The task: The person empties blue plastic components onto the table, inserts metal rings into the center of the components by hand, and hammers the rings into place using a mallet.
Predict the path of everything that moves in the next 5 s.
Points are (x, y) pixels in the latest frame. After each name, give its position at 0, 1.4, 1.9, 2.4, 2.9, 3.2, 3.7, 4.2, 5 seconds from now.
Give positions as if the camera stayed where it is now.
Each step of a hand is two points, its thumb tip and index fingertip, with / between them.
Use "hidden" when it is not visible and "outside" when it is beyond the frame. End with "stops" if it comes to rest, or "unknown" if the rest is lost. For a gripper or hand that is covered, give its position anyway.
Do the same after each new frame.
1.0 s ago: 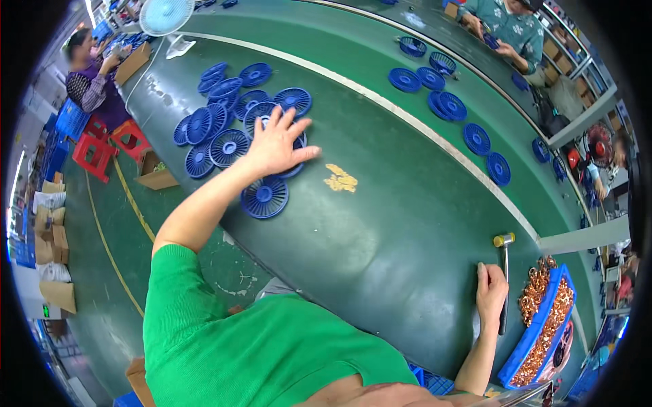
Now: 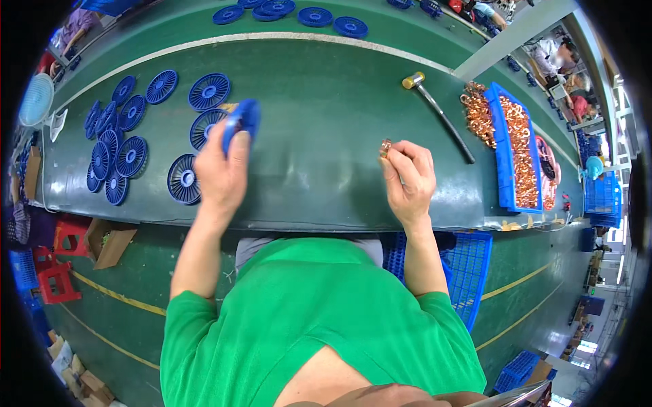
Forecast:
blue plastic spoked disc: (240, 126) (374, 183) (377, 183) (350, 148) stops
blue plastic spoked disc: (210, 130) (210, 130) (210, 130) (210, 130) (206, 132) (200, 128) (247, 125) (332, 151) (327, 160)
copper-colored metal ring: (385, 149) (357, 193) hidden hidden hidden hidden hidden hidden hidden
copper-colored metal ring: hidden hidden hidden hidden hidden (412, 131) (408, 136) (340, 155) (332, 160)
left hand: (243, 134)/(237, 116) (351, 193)/(347, 160) (352, 196)/(359, 167) (320, 160)/(318, 120) (227, 140)/(213, 119) (213, 124)/(200, 115) (255, 129)/(246, 120) (305, 139)/(320, 134) (327, 159)/(328, 134)
right hand: (381, 159)/(386, 152) (368, 187)/(381, 143) (372, 182)/(379, 150) (476, 131)/(476, 130) (408, 144)/(412, 144) (414, 122)/(419, 123) (406, 149)/(409, 143) (344, 168)/(348, 162) (336, 171)/(335, 145)

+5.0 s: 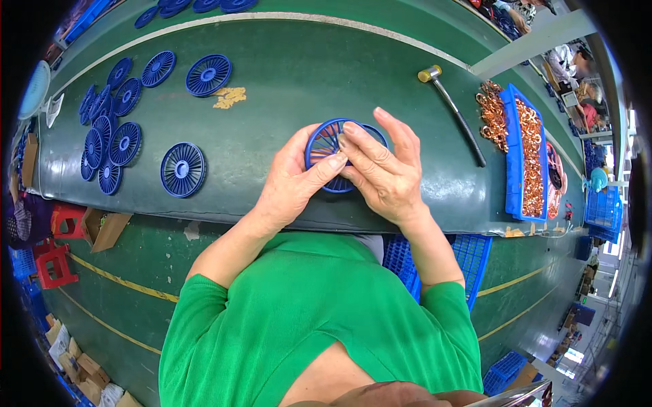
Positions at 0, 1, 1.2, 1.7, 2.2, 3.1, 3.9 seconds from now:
blue plastic spoked disc: (335, 155) (282, 130) stops
blue plastic spoked disc: (182, 170) (182, 170) (182, 170) (173, 148) (333, 145) (314, 158) (221, 129)
copper-colored metal ring: hidden hidden (447, 141) (438, 133) (346, 155) (320, 157) (229, 130)
left hand: (336, 155)/(338, 127) (247, 161)/(216, 113) (211, 176)/(177, 138) (176, 147)/(166, 139) (296, 130)/(315, 123) (319, 155)/(320, 128) (231, 143)/(212, 123)
right hand: (344, 167)/(345, 140) (485, 132)/(489, 137) (453, 133)/(452, 135) (434, 142)/(438, 141) (344, 167)/(352, 163) (325, 170)/(322, 142) (450, 110)/(458, 111)

